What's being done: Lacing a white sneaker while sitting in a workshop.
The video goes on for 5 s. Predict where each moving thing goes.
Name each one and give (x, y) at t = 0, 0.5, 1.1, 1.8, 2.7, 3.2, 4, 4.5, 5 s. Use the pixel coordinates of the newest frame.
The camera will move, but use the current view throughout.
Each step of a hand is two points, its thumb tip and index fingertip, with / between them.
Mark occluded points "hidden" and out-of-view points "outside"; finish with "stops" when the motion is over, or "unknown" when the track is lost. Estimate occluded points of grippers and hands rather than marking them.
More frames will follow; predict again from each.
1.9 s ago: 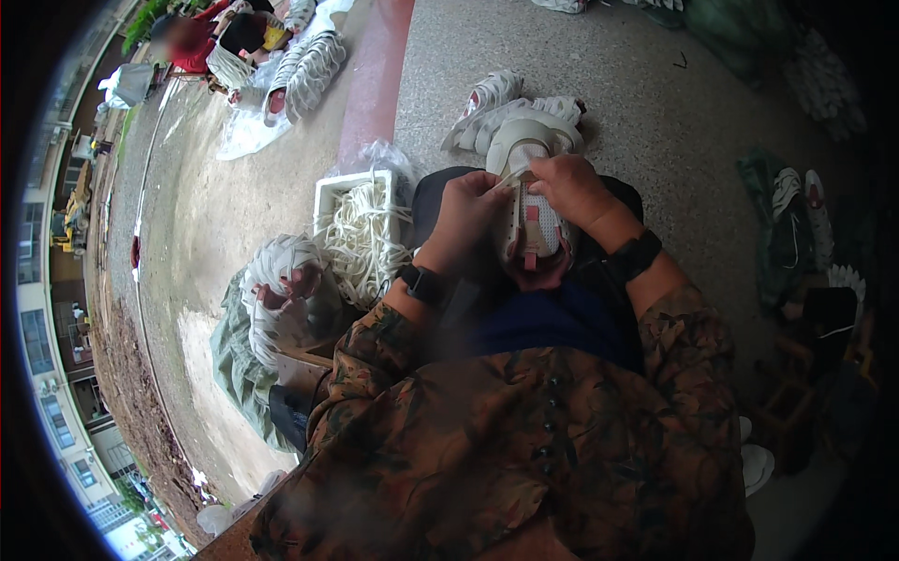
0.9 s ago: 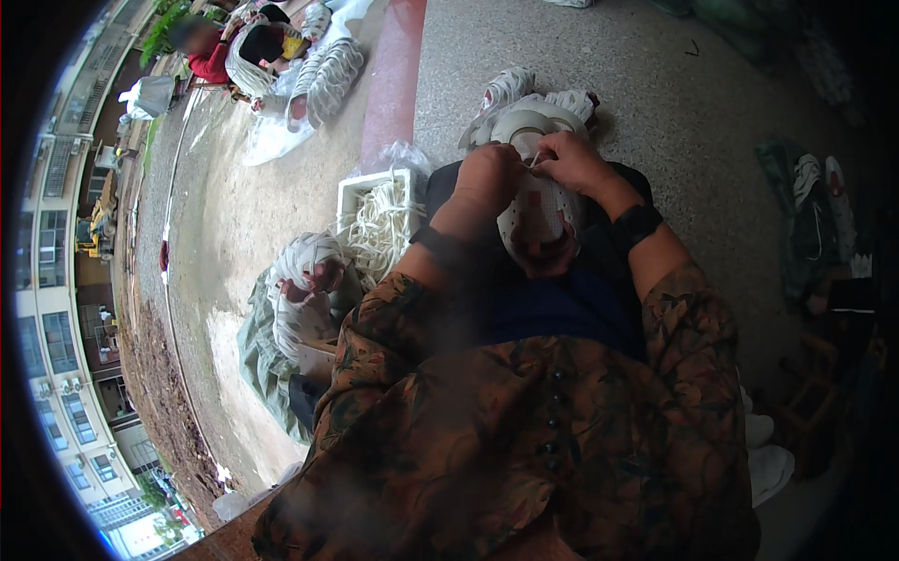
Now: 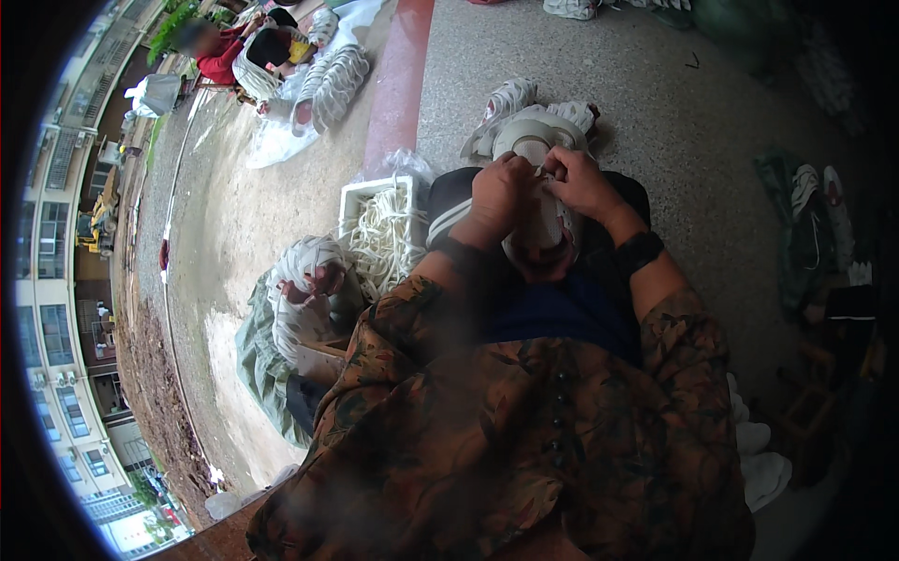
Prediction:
white sneaker with pink trim: (544, 205) (550, 203) (549, 180) (541, 193) (541, 193) (541, 187) (541, 194) (535, 203) (532, 206)
flat white shoelace: (544, 175) (545, 173) (559, 168) (530, 175) (509, 179) (501, 181) (502, 186) (529, 180) (529, 184)
left hand: (531, 188)/(523, 181) (543, 176)/(534, 169) (551, 173)/(539, 167) (291, 168)/(290, 157) (284, 263)/(279, 264) (283, 278)/(282, 280) (390, 228)/(392, 227) (515, 215)/(513, 212) (513, 214)/(508, 214)
right hand: (547, 184)/(553, 173) (557, 172)/(559, 168) (585, 174)/(587, 172) (853, 220)/(855, 217) (629, 191)/(631, 193) (584, 169)/(579, 164) (584, 173)/(587, 173) (575, 173)/(573, 171) (576, 179)/(582, 179)

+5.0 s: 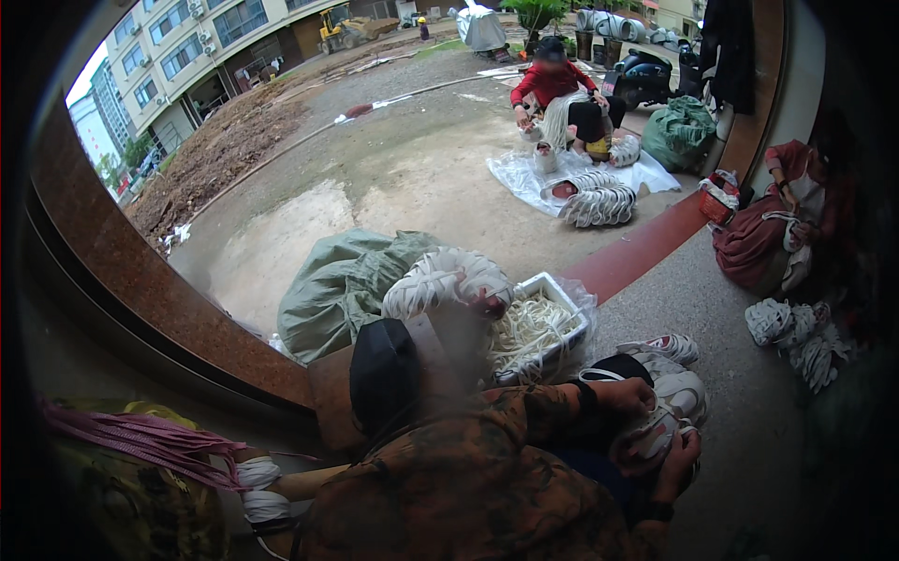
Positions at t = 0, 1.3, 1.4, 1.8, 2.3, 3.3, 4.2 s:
right hand: (680, 434)/(681, 437) (680, 434)/(683, 427) stops

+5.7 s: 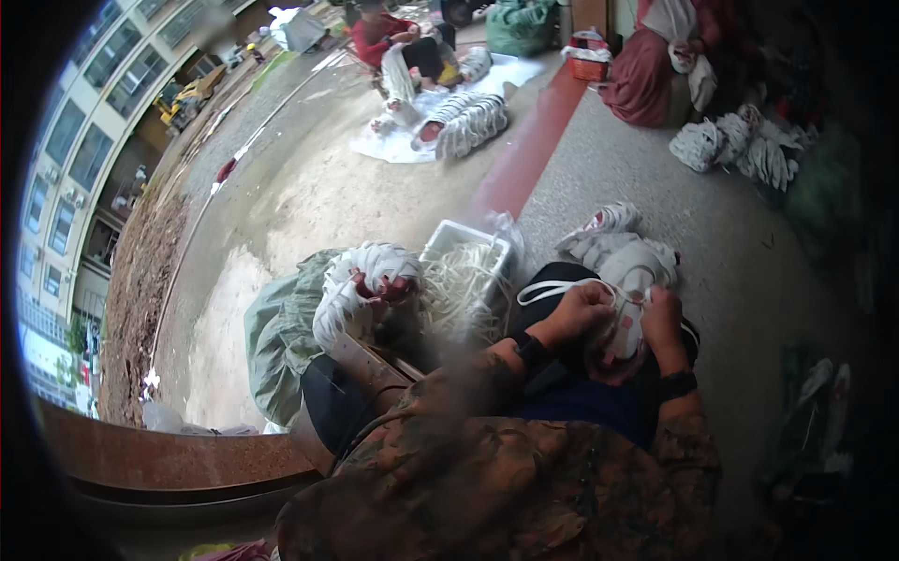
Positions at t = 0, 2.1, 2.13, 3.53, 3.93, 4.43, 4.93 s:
flat white shoelace: (627, 296) (618, 294) (617, 293) (558, 280) (669, 316) (620, 296) (634, 297)
left hand: (606, 304)/(604, 303) (536, 280)/(542, 282) (539, 284)/(545, 287) (624, 300)/(616, 292) (610, 292)/(608, 288) (615, 285)/(606, 284) (624, 301)/(622, 295)
right hand: (644, 294)/(650, 297) (631, 314)/(631, 310) (629, 315)/(629, 309) (623, 308)/(627, 298) (617, 306)/(620, 293) (622, 312)/(623, 303) (629, 314)/(626, 305)

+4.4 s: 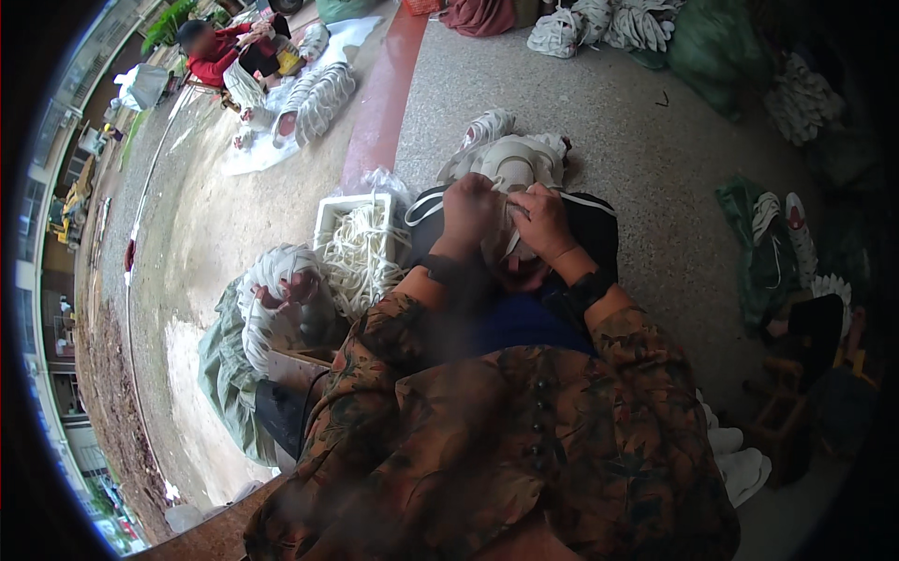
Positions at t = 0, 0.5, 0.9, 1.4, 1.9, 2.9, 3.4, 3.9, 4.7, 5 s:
flat white shoelace: (506, 198) (521, 193) (511, 193) (506, 191) (505, 193) (501, 198) (540, 198) (533, 197) (520, 190) (528, 201)
left hand: (495, 189)/(487, 192) (512, 201)/(508, 195) (504, 206)/(495, 207) (506, 203)/(499, 188) (499, 203)/(502, 193) (497, 207)/(499, 203) (498, 208)/(492, 207) (507, 226)/(503, 223) (518, 187)/(518, 181) (527, 221)/(525, 208)
right hand: (514, 212)/(511, 203) (523, 212)/(517, 204) (525, 202)/(518, 196) (511, 205)/(515, 201) (507, 206)/(513, 201) (507, 208)/(511, 206) (652, 203)/(646, 214) (592, 175)/(584, 165) (518, 194)/(512, 199) (524, 191)/(524, 201)

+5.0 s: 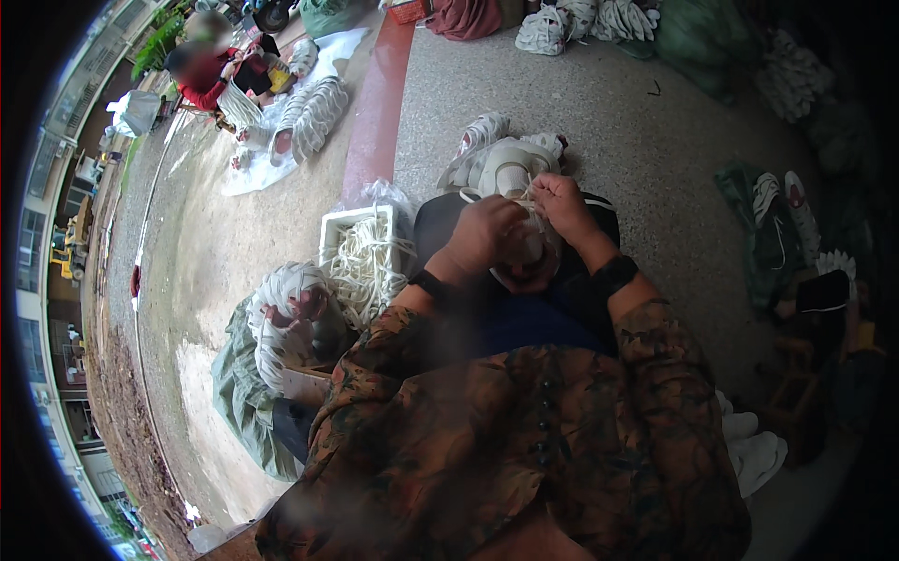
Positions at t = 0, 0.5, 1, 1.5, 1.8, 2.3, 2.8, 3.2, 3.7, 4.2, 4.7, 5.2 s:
flat white shoelace: (528, 205) (575, 241) (580, 241) (564, 232) (571, 224) (574, 172) (525, 202) stops
left hand: (529, 225)/(526, 212) (537, 258)/(543, 248) (501, 193)/(498, 190) (511, 200)/(506, 204) (496, 192)/(493, 196) (538, 215)/(533, 188) (551, 273)/(553, 263) stops

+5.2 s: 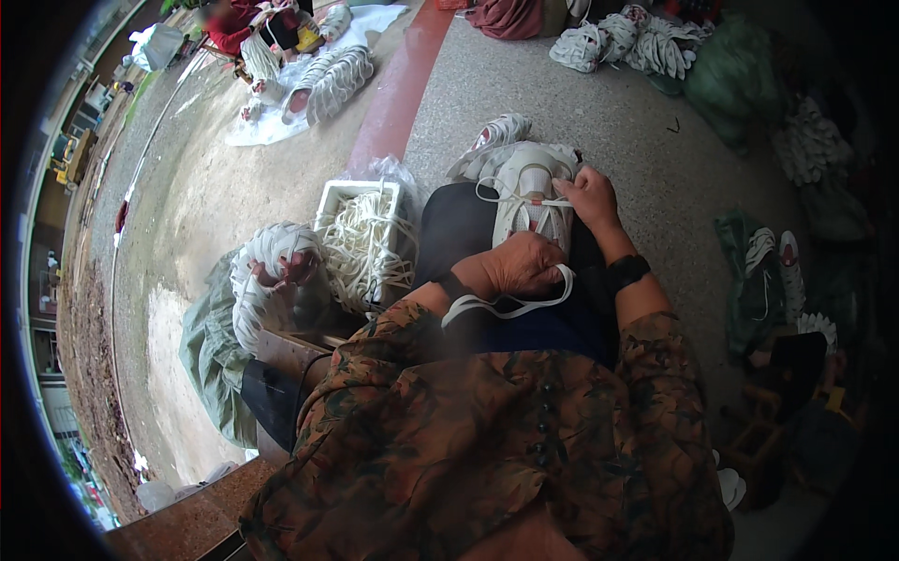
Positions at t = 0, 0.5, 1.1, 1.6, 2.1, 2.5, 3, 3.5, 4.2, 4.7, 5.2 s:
flat white shoelace: (537, 205) (541, 294) (542, 291) (538, 294) (545, 289) (530, 218) (534, 216) stops
left hand: (561, 274)/(562, 268) (567, 432)/(550, 430) (554, 426)/(558, 410) (561, 436)/(560, 419) (565, 441)/(564, 425) (299, 262)/(335, 288) (441, 228)/(432, 218) (526, 222)/(510, 211) (531, 228)/(510, 214) (532, 228)/(513, 207) (500, 225)/(498, 223)
right hand: (556, 182)/(573, 192) (524, 187)/(545, 186) (563, 247)/(568, 253) (573, 232)/(572, 239) (542, 240)/(541, 234) (677, 192)/(662, 199) (606, 242)/(610, 231) (543, 206)/(543, 196) (549, 185)/(550, 185) (576, 232)/(568, 225) (571, 215)/(567, 214)

